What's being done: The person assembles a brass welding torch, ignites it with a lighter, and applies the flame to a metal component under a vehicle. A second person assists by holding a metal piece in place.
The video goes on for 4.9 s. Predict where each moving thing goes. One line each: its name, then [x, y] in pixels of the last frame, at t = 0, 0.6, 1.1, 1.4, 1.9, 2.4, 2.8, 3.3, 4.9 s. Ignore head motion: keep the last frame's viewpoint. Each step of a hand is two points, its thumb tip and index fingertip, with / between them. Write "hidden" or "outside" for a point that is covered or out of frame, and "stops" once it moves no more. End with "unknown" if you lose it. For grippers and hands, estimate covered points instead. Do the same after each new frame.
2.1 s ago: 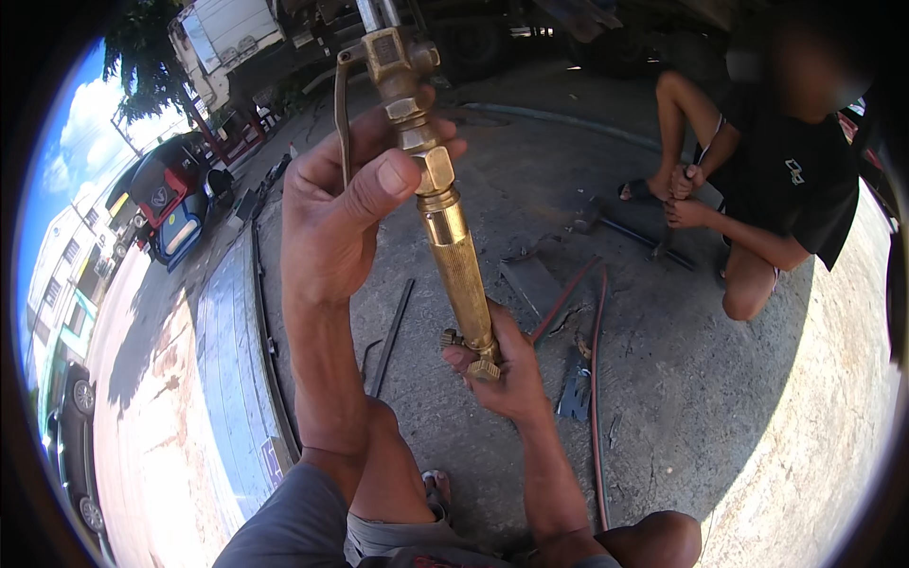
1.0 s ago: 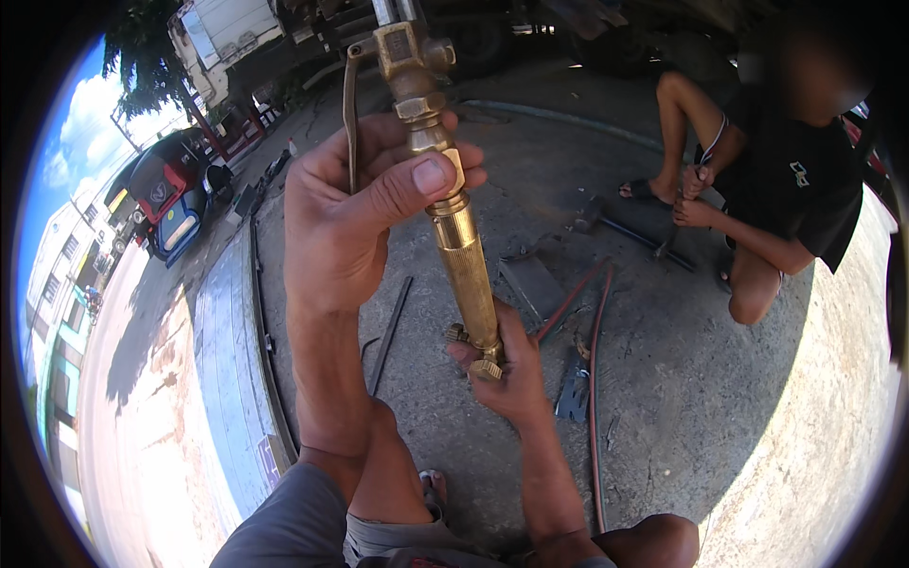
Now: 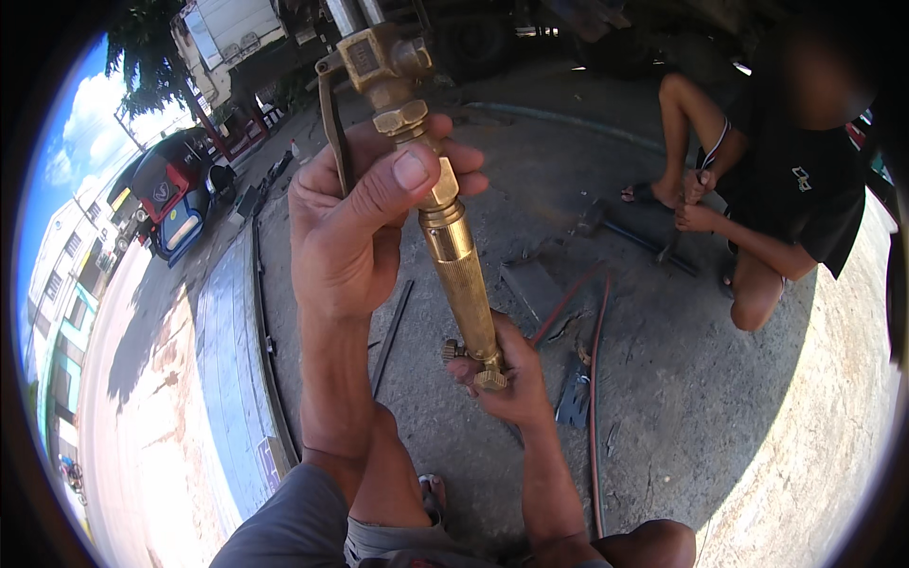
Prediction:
brass cutting torch: [443, 223] [439, 224] [423, 219] [420, 216] [423, 189] [448, 171] [451, 183] [448, 180] [478, 196]
left hand: [414, 156]/[429, 121] [419, 177]/[418, 111] [379, 160]/[401, 89] [377, 159]/[376, 97] [406, 124]/[386, 69] [457, 97]/[438, 51] [447, 88]/[447, 34] [451, 97]/[450, 25] outside/[539, 10]
right hand: [446, 366]/[463, 308] [446, 385]/[458, 319] [451, 387]/[457, 314] [449, 386]/[457, 313] [453, 392]/[451, 322] [476, 396]/[470, 318] [485, 403]/[470, 324] [481, 397]/[474, 311] [485, 410]/[475, 335]

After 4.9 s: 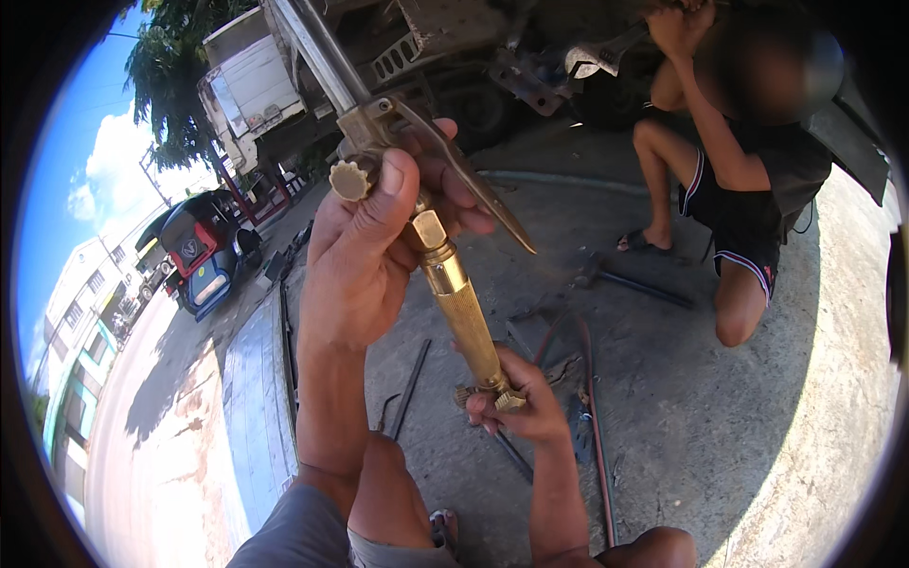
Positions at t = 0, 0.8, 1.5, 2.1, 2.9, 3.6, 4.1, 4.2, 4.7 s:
brass cutting torch: [435, 248] [407, 290] [421, 298] [503, 395] [510, 414] [509, 406] [510, 404] [508, 403] [503, 398]
left hand: [380, 143]/[447, 140] [397, 219]/[427, 215] [417, 238]/[425, 239] [505, 370]/[508, 374] [506, 391]/[517, 399] [499, 395]/[519, 397] [502, 395]/[516, 394] [502, 394]/[514, 395] [498, 388]/[513, 390]
right hand: [465, 406]/[458, 352] [444, 439]/[421, 390] [433, 408]/[422, 378] [507, 436]/[501, 443] [517, 454]/[522, 466] [515, 454]/[515, 464] [516, 448]/[516, 460] stops

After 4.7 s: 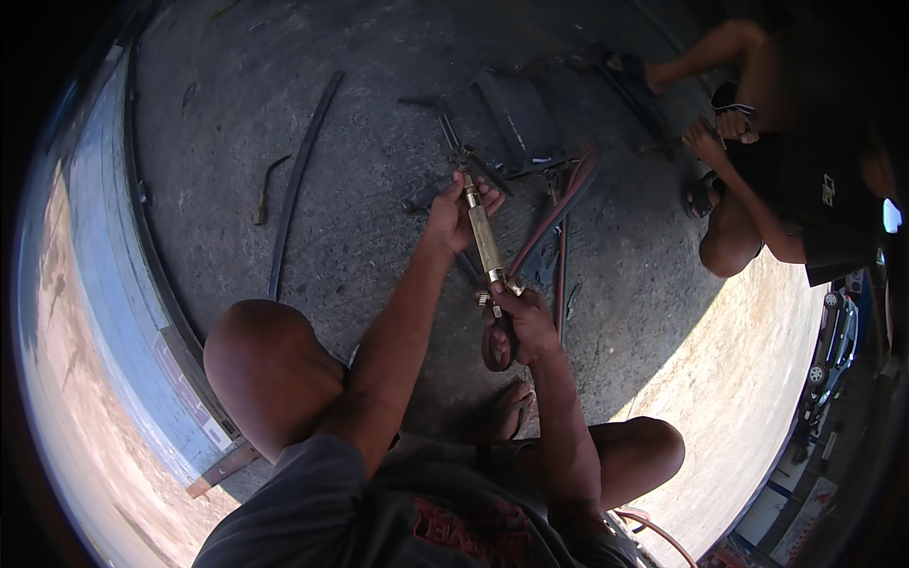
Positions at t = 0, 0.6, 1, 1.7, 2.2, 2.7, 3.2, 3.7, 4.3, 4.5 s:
brass cutting torch: [472, 195] [469, 192] [467, 196] [466, 202] [464, 201] [464, 200] [465, 199] [462, 201] [486, 176] [540, 169]
left hand: [456, 171]/[479, 180] [453, 177]/[473, 181] [451, 171]/[479, 181] [457, 170]/[477, 184] [459, 168]/[479, 182] [451, 171]/[479, 180] [448, 173]/[472, 183] [447, 173]/[476, 185] [468, 125]/[515, 156] [524, 112]/[574, 163]
right hand: [495, 283]/[482, 286] [499, 282]/[479, 283] [494, 286]/[473, 286] [483, 290]/[476, 298] [477, 294]/[472, 299] [485, 290]/[473, 296] [479, 292]/[475, 297] [479, 293]/[466, 295] [456, 309]/[466, 279] [599, 278]/[575, 246]

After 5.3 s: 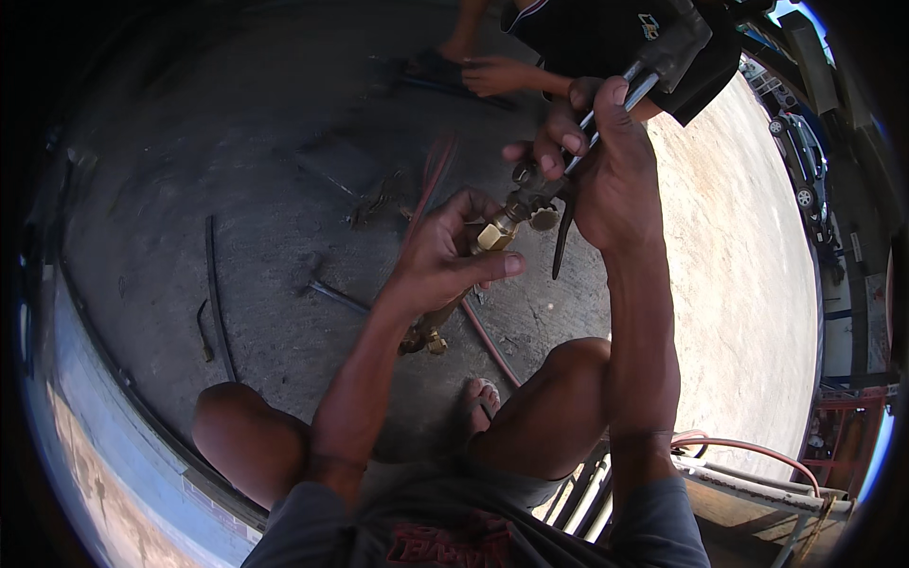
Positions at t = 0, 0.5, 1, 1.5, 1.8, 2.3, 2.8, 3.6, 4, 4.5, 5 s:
brass cutting torch: [497, 236] [532, 210] [534, 192] [533, 223] [507, 195] [499, 204] [506, 221] [497, 232] [504, 230] stops
left hand: [523, 249]/[504, 220] [544, 233]/[511, 198] [521, 195]/[525, 213] [490, 209]/[532, 223] [480, 196]/[482, 182] [446, 190]/[467, 187] [442, 204]/[468, 195] [432, 207]/[460, 200] [430, 205]/[464, 201] [437, 213]/[474, 207] [453, 212]/[473, 194]
right hand: [629, 78]/[562, 100] [627, 106]/[579, 112] [616, 79]/[565, 88] [600, 62]/[531, 99] [587, 47]/[531, 85] [585, 42]/[525, 80] [596, 48]/[526, 92] [595, 62]/[536, 111] [609, 60]/[549, 112] [624, 71]/[563, 119] [609, 68]/[560, 124]

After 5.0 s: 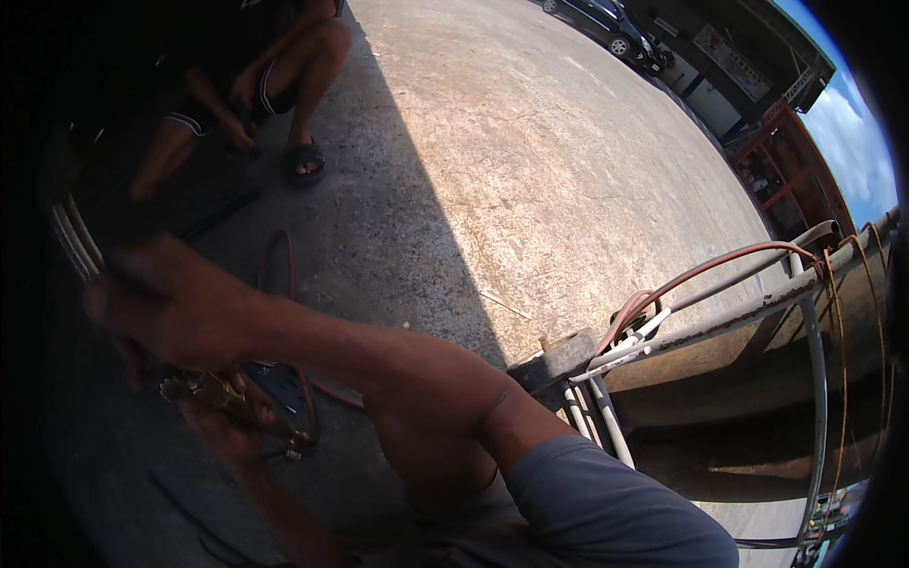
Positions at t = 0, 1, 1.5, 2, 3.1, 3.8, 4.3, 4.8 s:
brass cutting torch: [206, 389] [204, 394] [205, 396] [210, 379] [65, 347] hidden [57, 388] [71, 400]
left hand: [193, 394]/[205, 358] [186, 393]/[193, 361] [177, 407]/[201, 367] [193, 376]/[215, 345] unknown
right hand: [97, 289]/[128, 339] [98, 303]/[124, 345] [100, 298]/[121, 320] [110, 251]/[126, 303] [240, 449]/[200, 395] [191, 487]/[182, 470] [193, 461]/[185, 426] [206, 474]/[198, 444]

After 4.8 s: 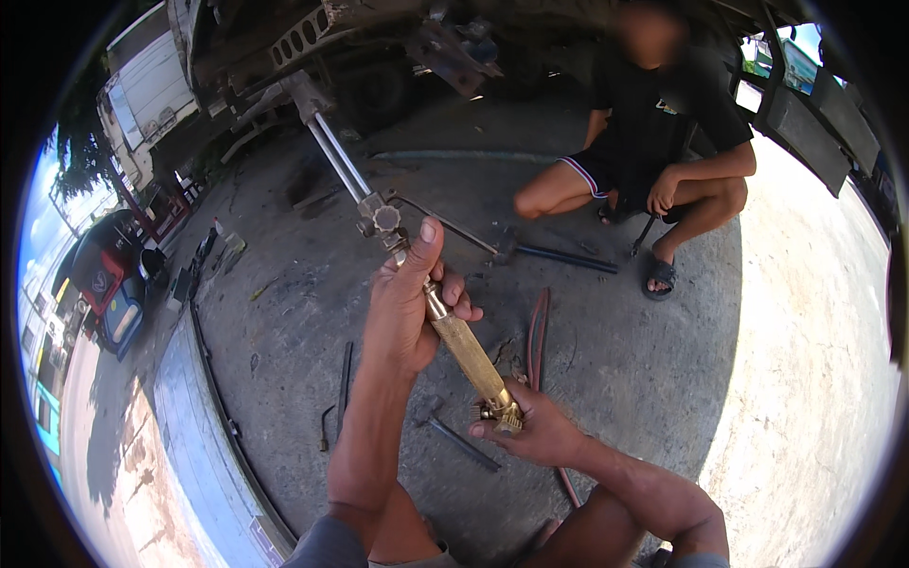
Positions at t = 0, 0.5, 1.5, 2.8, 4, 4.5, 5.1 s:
brass cutting torch: [429, 291] [397, 291] [423, 299] [411, 296] [411, 289] [382, 310] [393, 318]
left hand: [415, 218]/[425, 273] [365, 214]/[396, 253] [419, 238]/[429, 271] [417, 243]/[414, 274] [413, 242]/[412, 271] [351, 256]/[385, 287] [354, 283]/[387, 288]
right hand: [472, 431]/[481, 407] [478, 444]/[476, 422] [474, 438]/[482, 413] [471, 420]/[477, 385] [470, 434]/[479, 405] [470, 447]/[465, 423] [509, 442]/[467, 434]

